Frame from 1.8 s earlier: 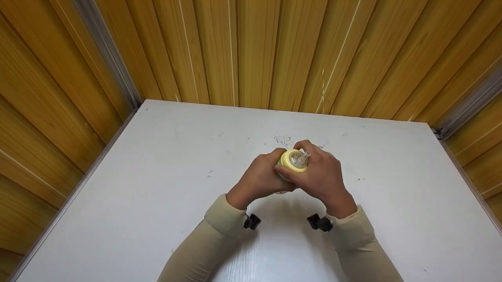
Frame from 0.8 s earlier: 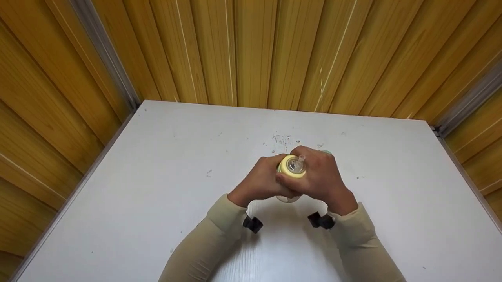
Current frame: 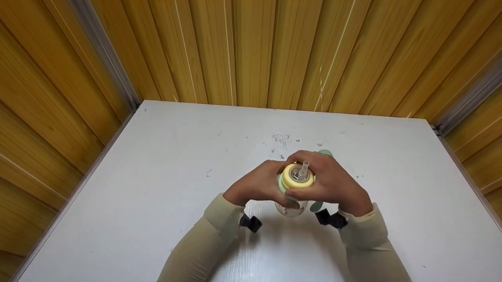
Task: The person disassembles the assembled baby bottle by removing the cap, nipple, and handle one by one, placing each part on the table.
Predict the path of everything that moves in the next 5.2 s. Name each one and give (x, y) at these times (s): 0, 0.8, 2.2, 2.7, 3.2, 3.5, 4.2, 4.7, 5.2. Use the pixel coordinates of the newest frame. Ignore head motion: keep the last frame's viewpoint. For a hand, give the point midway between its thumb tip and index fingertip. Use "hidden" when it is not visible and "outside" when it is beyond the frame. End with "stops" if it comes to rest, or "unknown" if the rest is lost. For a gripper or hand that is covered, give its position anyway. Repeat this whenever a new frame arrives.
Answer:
baby bottle with yellow nipple ring and green handles: (295, 185) (280, 156) (279, 161) (279, 162) (277, 157) (276, 157) (276, 159) stops
left hand: (305, 195) (291, 157) (291, 165) (291, 166) (287, 159) (286, 159) (287, 161) (287, 162) (286, 165)
right hand: (290, 183) (288, 150) (286, 155) stops

